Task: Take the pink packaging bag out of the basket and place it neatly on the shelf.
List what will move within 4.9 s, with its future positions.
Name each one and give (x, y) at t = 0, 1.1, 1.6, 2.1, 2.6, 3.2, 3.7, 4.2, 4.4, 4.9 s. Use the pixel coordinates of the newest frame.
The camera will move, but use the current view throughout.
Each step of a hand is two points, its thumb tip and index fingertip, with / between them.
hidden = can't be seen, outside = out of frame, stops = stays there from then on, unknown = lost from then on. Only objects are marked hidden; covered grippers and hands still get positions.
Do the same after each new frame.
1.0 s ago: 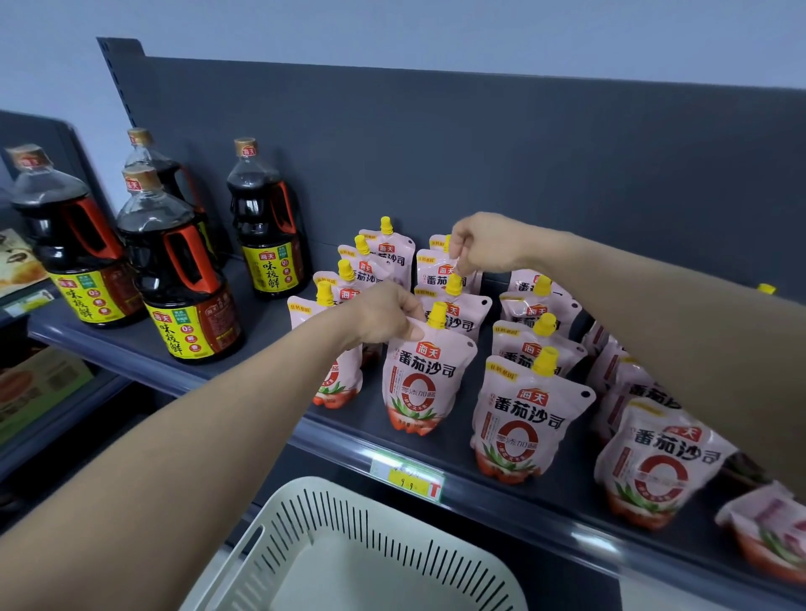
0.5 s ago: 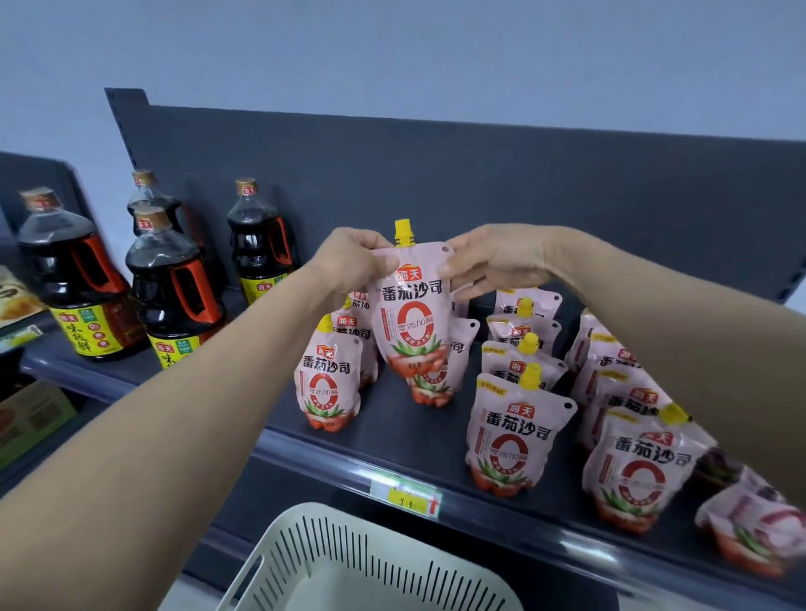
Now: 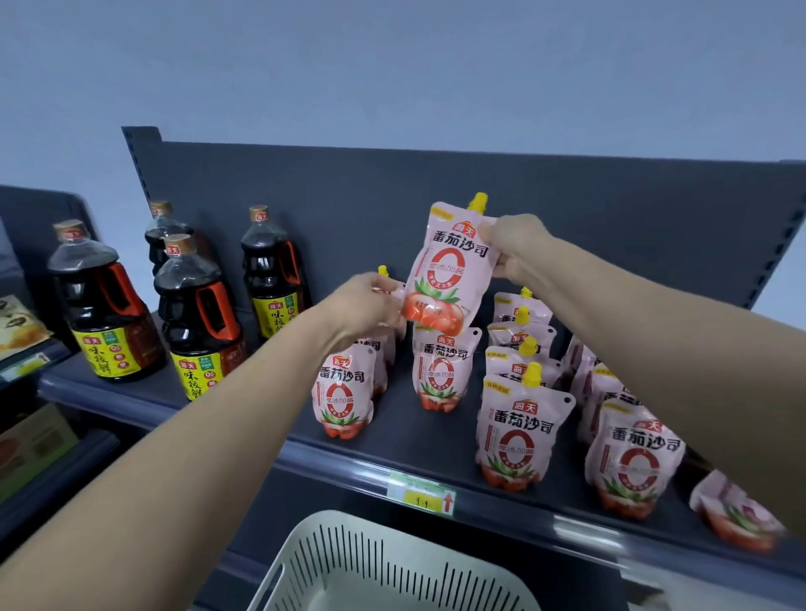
pink ketchup pouch with yellow cap: (450, 267) (430, 344) (432, 386) (428, 403) stops
left hand: (399, 327)/(402, 295) (402, 312)/(393, 276) (407, 358)/(418, 360) (413, 371)/(417, 367) (415, 359)/(430, 351) (423, 332)/(430, 321) stops
right hand: (483, 234)/(479, 232) (440, 294)/(441, 303) (448, 361)/(452, 353) (440, 366)/(454, 362) (468, 339)/(455, 339) (458, 300)/(457, 291) (445, 287)/(441, 278) (437, 313)/(446, 309) (442, 310)/(455, 305) (449, 316)/(457, 310)

